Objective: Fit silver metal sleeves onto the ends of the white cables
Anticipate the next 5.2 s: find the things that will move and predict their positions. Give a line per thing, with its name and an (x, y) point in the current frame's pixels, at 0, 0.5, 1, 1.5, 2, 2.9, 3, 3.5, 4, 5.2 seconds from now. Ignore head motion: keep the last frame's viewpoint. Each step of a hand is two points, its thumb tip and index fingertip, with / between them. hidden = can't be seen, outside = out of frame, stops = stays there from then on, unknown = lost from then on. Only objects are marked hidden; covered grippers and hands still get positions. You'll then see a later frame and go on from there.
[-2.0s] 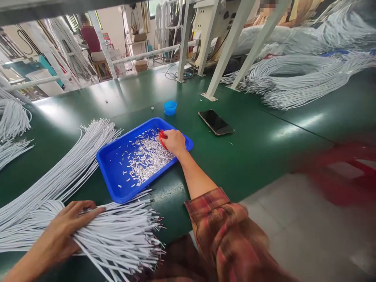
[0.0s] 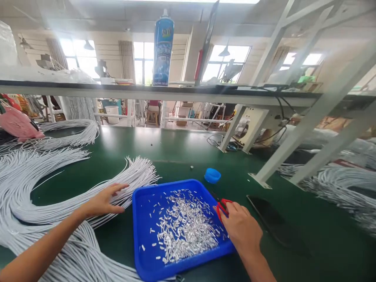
red-handled scissors: (221, 208) (243, 231) (242, 228) hidden hidden (192, 217) (190, 220) (189, 221) (188, 222) (200, 207)
bundle of white cables: (73, 211) (73, 211) (50, 233) (22, 258) outside (140, 200) (143, 197) (134, 198) (130, 200) (149, 195)
left hand: (160, 213)/(170, 189) (160, 200)/(170, 181) (165, 200)/(171, 193) (181, 196)/(179, 190) (177, 194)/(178, 188) (213, 205)/(214, 206) (214, 204)/(213, 204) (211, 204)/(213, 205) (212, 205)/(213, 207) (205, 193)/(205, 188)
right hand: (261, 208)/(265, 210) (280, 224)/(277, 224) (278, 222)/(273, 220) unknown

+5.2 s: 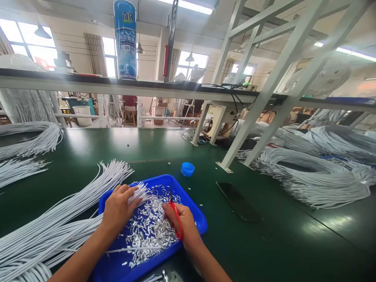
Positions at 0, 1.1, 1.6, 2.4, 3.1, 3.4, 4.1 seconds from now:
red-handled scissors: (176, 215) (156, 227) (150, 227) (164, 213) (150, 236) (152, 234) (146, 230)
bundle of white cables: (65, 237) (66, 235) (67, 236) (53, 239) (40, 251) (44, 247) (64, 239)
left hand: (181, 198)/(181, 192) (183, 207)/(183, 217) (185, 225)/(183, 233) (177, 209)/(174, 207) (176, 215)/(177, 217) (174, 210)/(174, 220) (182, 228)/(176, 238)
right hand: (204, 205)/(208, 221) (187, 225)/(201, 233) (191, 220)/(194, 231) (193, 209)/(196, 213) (184, 229)/(199, 241) (185, 230)/(197, 237) (183, 226)/(186, 236)

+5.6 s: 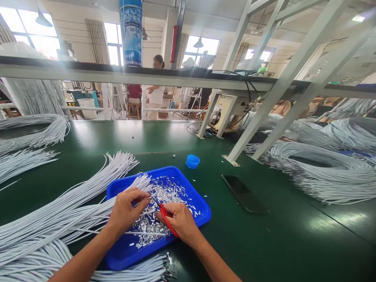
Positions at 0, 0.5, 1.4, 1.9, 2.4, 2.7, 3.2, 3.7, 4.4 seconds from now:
red-handled scissors: (166, 217) (171, 211) (179, 204) (168, 214) (166, 218) (164, 217) (159, 217) (176, 207) (158, 221)
left hand: (189, 201)/(191, 201) (190, 197)/(188, 205) (186, 193)/(189, 189) (189, 200)/(188, 197) (190, 202)/(190, 201) (190, 200)/(189, 209) (194, 215)/(188, 221) (176, 184)/(176, 181) (184, 202)/(183, 203)
right hand: (199, 215)/(215, 221) (200, 213)/(209, 218) (210, 195)/(210, 204) (198, 212)/(208, 220) (196, 215)/(213, 223) (195, 217)/(211, 223) (197, 212)/(199, 220) (206, 199)/(208, 207) (192, 217)/(208, 226)

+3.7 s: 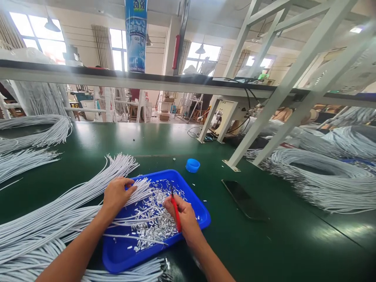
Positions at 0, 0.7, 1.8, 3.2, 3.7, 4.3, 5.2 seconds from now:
red-handled scissors: (176, 210) (157, 223) (165, 213) (176, 200) (170, 201) (168, 206) (164, 217)
bundle of white cables: (70, 222) (70, 223) (70, 224) (86, 212) (78, 215) (79, 216) (75, 221)
left hand: (176, 186)/(176, 183) (184, 205)/(183, 206) (184, 207)/(184, 212) (189, 210)/(188, 207) (188, 207)/(186, 208) (195, 216)/(192, 212) (192, 204)/(190, 205)
right hand: (206, 202)/(208, 210) (191, 220)/(207, 229) (194, 208)/(193, 209) (205, 205)/(206, 206) (199, 204)/(197, 203) (195, 205)/(194, 210) (197, 216)/(213, 227)

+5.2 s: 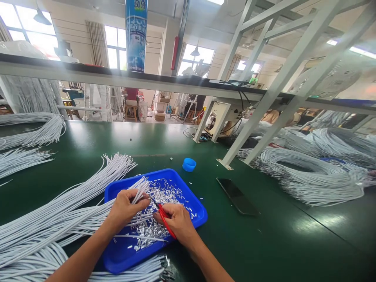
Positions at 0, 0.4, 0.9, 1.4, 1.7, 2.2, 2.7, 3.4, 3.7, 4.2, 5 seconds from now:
red-handled scissors: (164, 217) (165, 216) (156, 210) (164, 212) (159, 218) (160, 218) (167, 206) (152, 216) (163, 208) (175, 204) (157, 214)
left hand: (192, 203)/(189, 204) (191, 199)/(187, 209) (194, 207)/(184, 216) (187, 201)/(186, 203) (187, 197)/(184, 202) (188, 201)/(186, 206) (188, 199)/(187, 205) (192, 205)/(186, 213) (192, 205)/(187, 211) (190, 205)/(189, 209) (193, 207)/(187, 215)
right hand: (197, 215)/(213, 225) (194, 215)/(203, 220) (195, 204)/(198, 211) (194, 207)/(196, 208) (192, 211)/(206, 222) (193, 213)/(206, 223) (195, 202)/(196, 205) (195, 206)/(198, 214) (197, 200)/(197, 206) (207, 192)/(209, 201) (194, 205)/(197, 213)

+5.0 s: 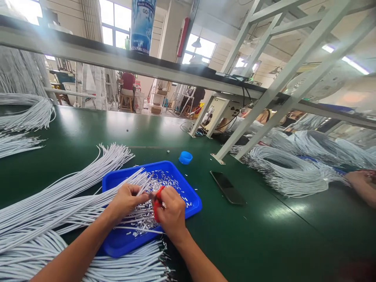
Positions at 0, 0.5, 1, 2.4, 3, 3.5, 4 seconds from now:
red-handled scissors: (157, 203) (169, 197) (166, 196) (164, 203) (163, 207) stops
bundle of white cables: (68, 213) (69, 212) (74, 209) (65, 211) (61, 215) stops
left hand: (194, 197)/(187, 204) (193, 195)/(192, 195) (190, 195)/(189, 193) (188, 189)/(186, 188) (190, 189)/(188, 191) (190, 190)/(188, 196) (191, 191)/(188, 201)
right hand: (195, 195)/(197, 202) (197, 195)/(198, 197) (197, 194)/(200, 198) (197, 197)/(203, 203) (196, 202)/(211, 213) unknown

